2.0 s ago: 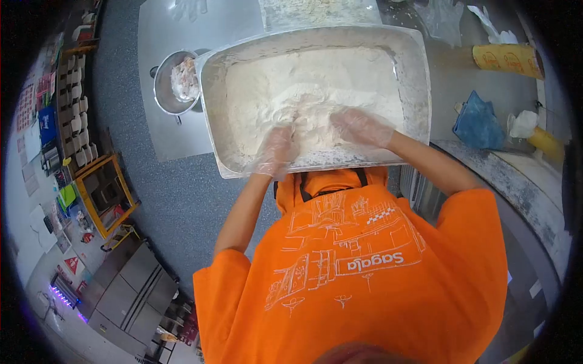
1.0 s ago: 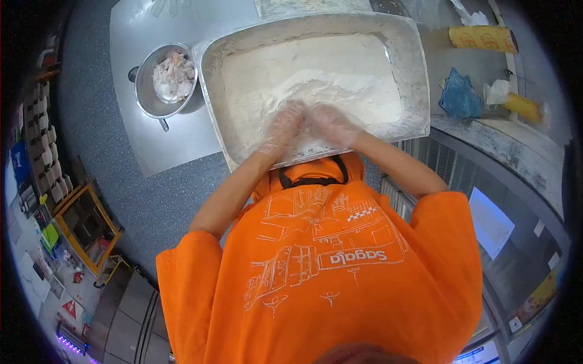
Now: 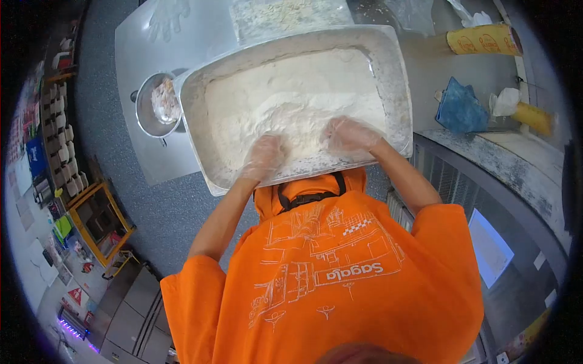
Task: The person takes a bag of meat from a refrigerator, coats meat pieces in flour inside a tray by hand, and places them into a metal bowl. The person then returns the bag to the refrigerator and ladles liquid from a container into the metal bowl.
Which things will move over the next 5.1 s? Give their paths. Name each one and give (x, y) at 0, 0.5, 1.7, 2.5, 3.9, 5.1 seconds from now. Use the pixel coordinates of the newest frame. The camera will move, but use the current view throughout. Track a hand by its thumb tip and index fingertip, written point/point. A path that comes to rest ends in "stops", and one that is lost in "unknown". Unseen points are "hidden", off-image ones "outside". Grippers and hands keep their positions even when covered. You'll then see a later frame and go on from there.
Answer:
flat floury metal tray: (291, 16) (291, 16) (291, 16) (291, 16) (291, 16) (260, 9)
left hand: (282, 148)/(279, 147) (278, 156)/(271, 155) (177, 125)/(170, 110) (282, 113)/(279, 93) (134, 147)/(133, 145) (212, 22)/(218, 18)
right hand: (334, 141)/(334, 136) (334, 133)/(330, 127) (263, 85)/(254, 84) (321, 98)/(318, 83) (229, 117)/(240, 112) (383, 127)/(383, 121)

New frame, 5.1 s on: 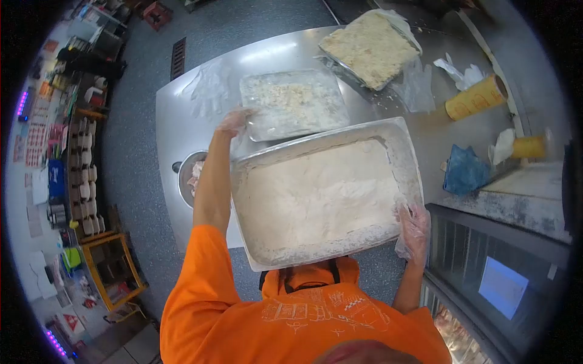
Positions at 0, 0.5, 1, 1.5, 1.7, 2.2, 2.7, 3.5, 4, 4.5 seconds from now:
flat floury metal tray: (293, 103) (158, 207) (206, 334) (267, 262) (289, 236) (291, 241) (293, 246) (294, 243) (296, 237) (299, 243)
left hand: (254, 112)/(257, 108) (138, 220)/(137, 211) (211, 348)/(207, 344) (260, 279)/(256, 275) (274, 243)/(268, 243) (284, 249)/(275, 244) (287, 256)/(280, 252) (287, 260)/(279, 254) (289, 254)/(280, 250) (291, 261)/(287, 257)
right hand: (401, 208)/(400, 203) (344, 234)/(343, 230) (258, 325)/(261, 320) (335, 285)/(342, 287) (349, 263)/(353, 260) (291, 255)/(291, 245) (295, 231)/(298, 223) (283, 224)/(291, 220) (290, 221)/(297, 218) (323, 234)/(332, 234)

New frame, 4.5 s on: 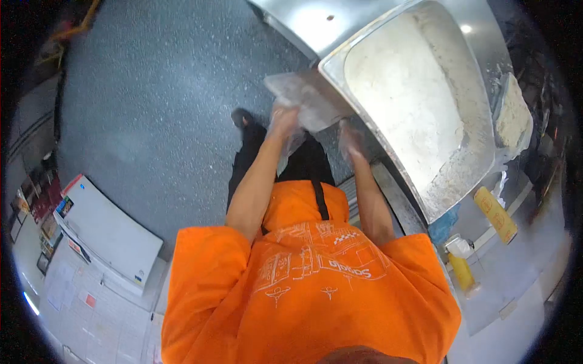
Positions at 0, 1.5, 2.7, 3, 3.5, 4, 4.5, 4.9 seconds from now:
flat floury metal tray: (308, 98) (475, 63) (475, 63) (475, 63) (475, 63) hidden hidden hidden
metal bowl of meat pieces: outside outside (98, 28) (66, 73) hidden hidden hidden hidden
left hand: (299, 105)/(295, 98) outside (91, 47)/(98, 41) (69, 82)/(72, 78) (58, 48)/(61, 46) unknown
right hand: (343, 121)/(344, 129) (267, 185)/(270, 187) outside outside unknown

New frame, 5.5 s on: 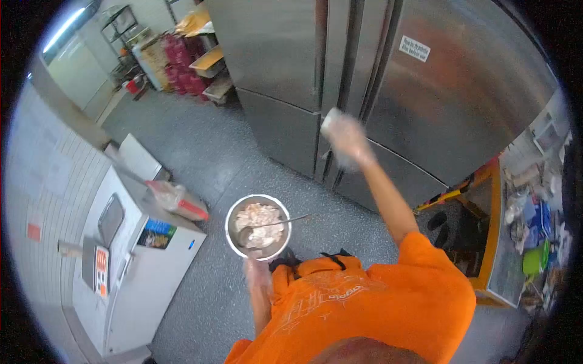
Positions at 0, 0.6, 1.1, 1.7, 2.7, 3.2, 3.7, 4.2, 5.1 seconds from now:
metal bowl of meat pieces: (259, 227) (249, 225) (247, 215) (252, 214) (179, 267) (174, 257) (177, 266) (186, 232) (282, 152)
metal ladle: (271, 225) (248, 207) (233, 216) hidden (169, 254) (161, 243) (167, 253) (170, 217) (255, 128)
steel refrigerator door with white sticker: (451, 96) (391, 26) hidden hidden (242, 6) stops
plain steel refrigerator door: (269, 50) (269, 50) (269, 50) (269, 50) (269, 50) (206, 76) (133, 114) (136, 122) (136, 122)
left hand: (259, 258)/(256, 249) (243, 242)/(247, 238) (231, 232)/(242, 227) (238, 226)/(245, 225) (176, 281)/(180, 278) (165, 273)/(168, 267) (169, 280)/(173, 276) (169, 243)/(179, 239) (233, 73)/(233, 63)
right hand: (328, 126)/(337, 128) (326, 51)/(346, 49) unknown

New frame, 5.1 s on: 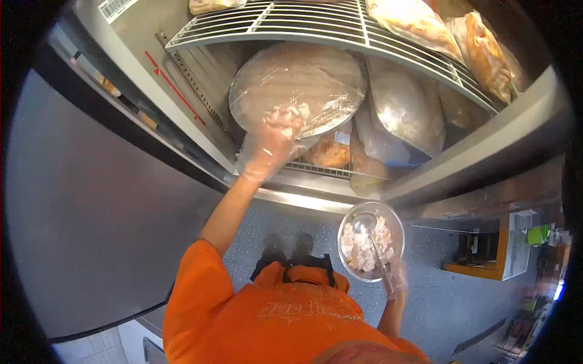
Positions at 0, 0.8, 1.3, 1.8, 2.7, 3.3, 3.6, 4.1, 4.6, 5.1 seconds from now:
metal bowl of meat pieces: (371, 241) (350, 234) (348, 238) (334, 235) (239, 350) outside outside hidden hidden hidden
metal ladle: (376, 250) (349, 240) (351, 246) (343, 237) (235, 360) outside outside hidden hidden hidden
left hand: (306, 142)/(302, 117) (309, 140)/(303, 118) (297, 145)/(302, 130) (281, 173)/(274, 167) outside outside (277, 322)/(276, 317) (423, 72)/(421, 57) (421, 86)/(425, 76) (420, 76)/(424, 72)
right hand: (388, 259)/(383, 262) (365, 253)/(359, 256) (363, 257)/(357, 259) (361, 245)/(356, 250) (273, 302)/(281, 300) (283, 289)/(294, 296) (399, 186)/(399, 179) (422, 50)/(427, 42) (431, 62)/(435, 60) (441, 53)/(440, 52)

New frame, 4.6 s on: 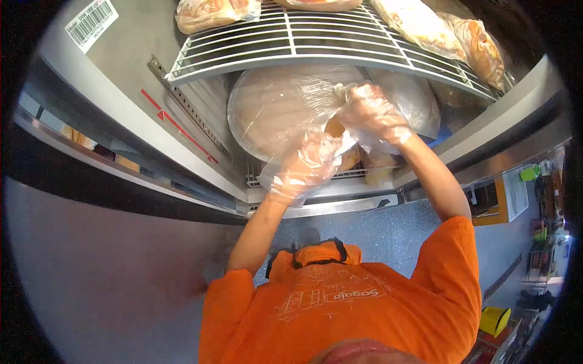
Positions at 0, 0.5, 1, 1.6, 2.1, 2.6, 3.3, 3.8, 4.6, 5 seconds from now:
large plastic-wrapped bowl of brown liquid: (293, 111) (293, 111) (293, 111) (293, 111) (299, 111) (308, 117) (302, 126) (305, 111) (311, 105) (311, 105)
left hand: (334, 161)/(338, 146) (328, 157)/(334, 149) (327, 160)/(322, 141) (323, 155)/(327, 141) (320, 156)/(328, 142) (316, 179)/(312, 166) (315, 193)/(295, 186) (265, 154)/(270, 157) (330, 231)/(333, 232) (392, 290)/(389, 273)
right hand: (347, 111)/(353, 104) (361, 84)/(360, 85) (355, 100)/(344, 90) (358, 89)/(352, 82) (358, 86)/(353, 80) (359, 100)/(356, 93) (349, 89)/(350, 87) (341, 82)/(348, 78) (373, 262)/(375, 261) (413, 337)/(406, 332)

